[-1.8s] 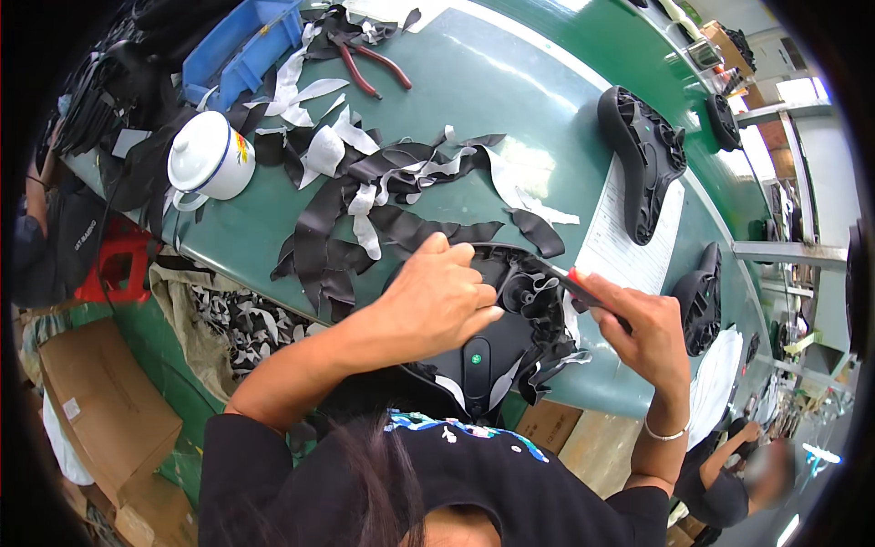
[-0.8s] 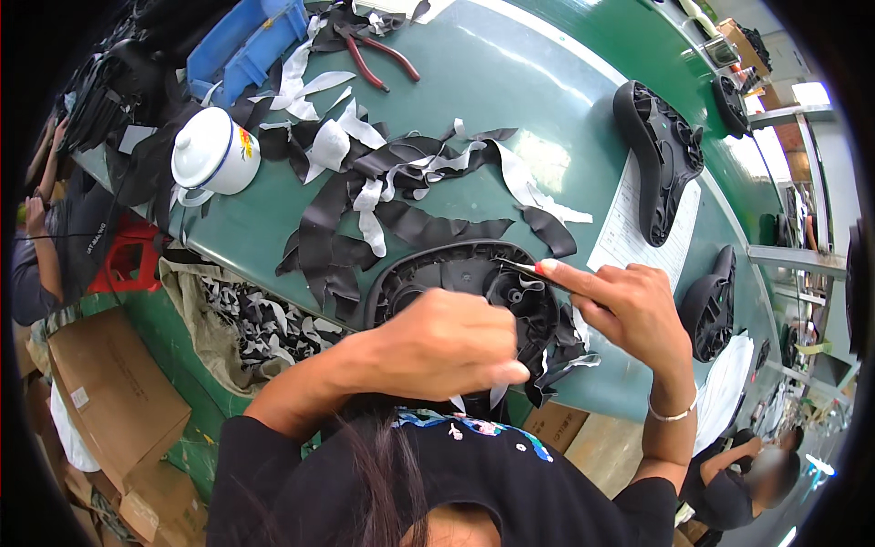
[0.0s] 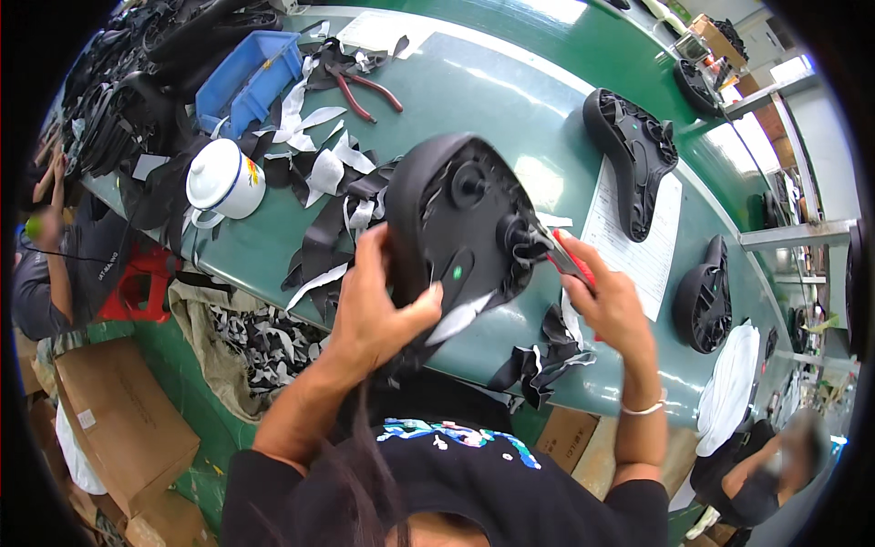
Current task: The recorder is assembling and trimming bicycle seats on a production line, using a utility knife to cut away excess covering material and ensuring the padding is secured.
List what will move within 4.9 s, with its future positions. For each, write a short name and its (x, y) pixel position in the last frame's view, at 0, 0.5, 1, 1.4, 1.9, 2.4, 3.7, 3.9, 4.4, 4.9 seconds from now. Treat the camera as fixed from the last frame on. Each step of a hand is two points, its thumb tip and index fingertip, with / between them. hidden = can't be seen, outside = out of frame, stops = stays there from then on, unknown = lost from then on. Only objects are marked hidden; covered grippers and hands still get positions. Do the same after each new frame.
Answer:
red utility knife: (567, 260) (523, 360) (688, 201) (618, 281) (358, 278) (350, 90) (393, 142) (398, 143) (348, 144) (346, 123)
black bicycle seat: (458, 235) (460, 250) (444, 300) outside stops
red-handled pliers: (357, 86) (357, 86) (357, 86) (357, 86) (357, 86) (352, 81) (456, 143) (461, 148) (320, 55) (425, 83)
bunch of black and white scraps: (349, 212) (349, 212) (349, 212) (380, 203) (314, 322) (359, 343) stops
left hand: (432, 292)/(398, 235) (457, 334)/(424, 273) (400, 335)/(408, 280) (421, 203)/(371, 150) (302, 377)/(300, 322) (374, 109)/(371, 100) (391, 163)/(387, 171) (392, 164)/(389, 172) (340, 149)/(364, 159) (343, 120)/(373, 102)
right hand: (568, 291)/(563, 242) (525, 375)/(546, 332) (650, 213)/(667, 203) (603, 287)/(618, 265) (347, 306)/(346, 261) (377, 91)/(384, 79) (448, 160)/(467, 156) (448, 166)/(469, 172) (332, 70)/(345, 68) (368, 130)/(380, 115)

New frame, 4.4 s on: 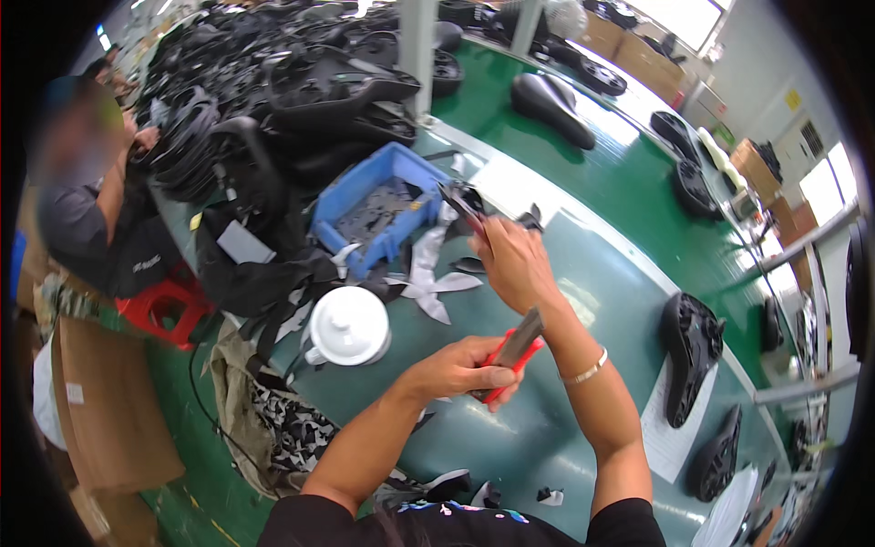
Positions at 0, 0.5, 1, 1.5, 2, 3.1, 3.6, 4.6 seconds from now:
red utility knife: (510, 358) (492, 313) (689, 218) (682, 201) (631, 413) (618, 469) (608, 432) (584, 470)
black bicycle seat: (694, 189) (694, 189) (694, 189) (682, 165) (615, 400) (519, 457) (521, 476) (523, 427)
red-handled pliers: (472, 216) (555, 275) stops
strip of seat covering: hidden hidden hidden hidden (587, 410) (555, 433) (561, 425) (549, 357)
left hand: (511, 370)/(515, 370) (499, 320)/(515, 294) (592, 342)/(586, 342) (591, 352)/(584, 354) (573, 326)/(574, 333) (495, 412)/(478, 390) (571, 439)/(571, 425) (564, 330)/(556, 339)
right hand: (483, 241)/(492, 242) (513, 329)/(520, 311) (669, 219)/(676, 216) (668, 195)/(674, 194) (619, 429)/(625, 407) (585, 484)/(620, 453) (594, 458)/(619, 420) (589, 486)/(602, 454)

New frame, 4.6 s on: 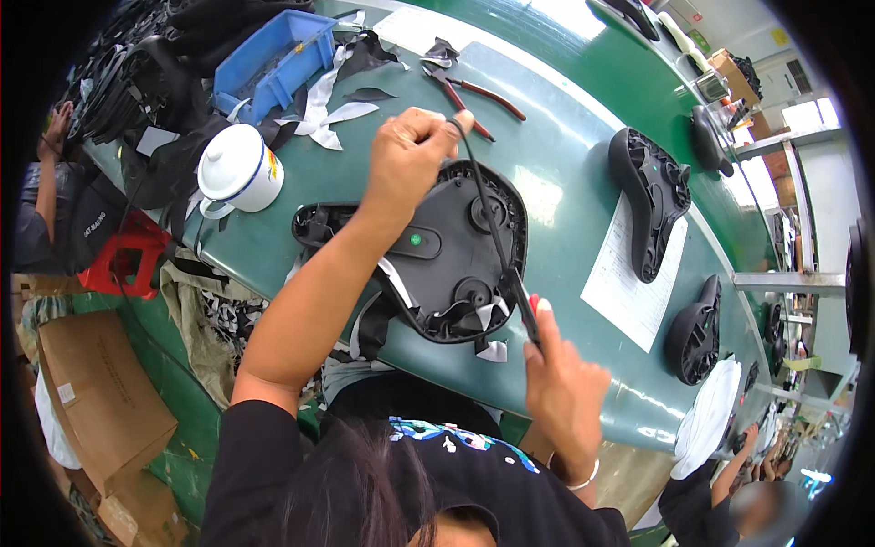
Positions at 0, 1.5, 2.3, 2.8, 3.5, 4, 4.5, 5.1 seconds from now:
red utility knife: (529, 315) (555, 309) (558, 329) (593, 334) (651, 85) (668, 95) (482, 307) (570, 304)
black bicycle seat: (437, 250) (437, 250) (473, 260) outside outside outside outside hidden
black bicycle seat: (711, 141) (711, 141) (711, 141) (711, 141) (711, 141) (648, 66) (538, 184) (471, 252)
strip of seat covering: (481, 191) (354, 180) (348, 205) stops
left hand: (467, 124)/(465, 142) (373, 175)/(356, 171) (530, 300)/(514, 304) (434, 180)/(426, 170) (538, 186)/(529, 190) (546, 191)/(538, 195) (507, 132)/(516, 143) (478, 186)/(472, 182)
right hand: (539, 337)/(550, 292) (528, 328)/(579, 287) (560, 347)/(578, 308) (559, 353)/(582, 321) (642, 75)/(651, 76) (675, 81)/(684, 90) (515, 313)/(514, 279) (563, 327)/(562, 285)

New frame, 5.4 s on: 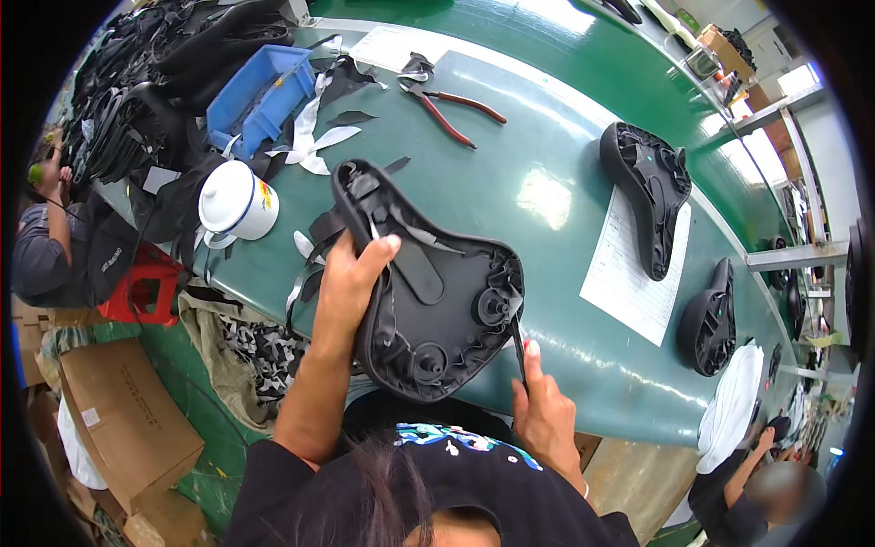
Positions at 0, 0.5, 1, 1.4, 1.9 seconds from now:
red utility knife: (524, 362) (555, 237) (566, 313) (527, 359) (522, 325)
black bicycle seat: (431, 294) (424, 318) (431, 330) (437, 320) (437, 320)
strip of seat covering: hidden (522, 282) (484, 292) (443, 251) (460, 210)
left hand: (393, 238)/(392, 231) (374, 303)/(327, 270) (501, 287)/(478, 288) (401, 179)/(407, 218) (446, 150)/(431, 186)
right hand: (520, 387)/(533, 342) (541, 265)/(560, 226) (555, 328)/(569, 282) (525, 386)/(533, 345) (532, 352)/(537, 302)

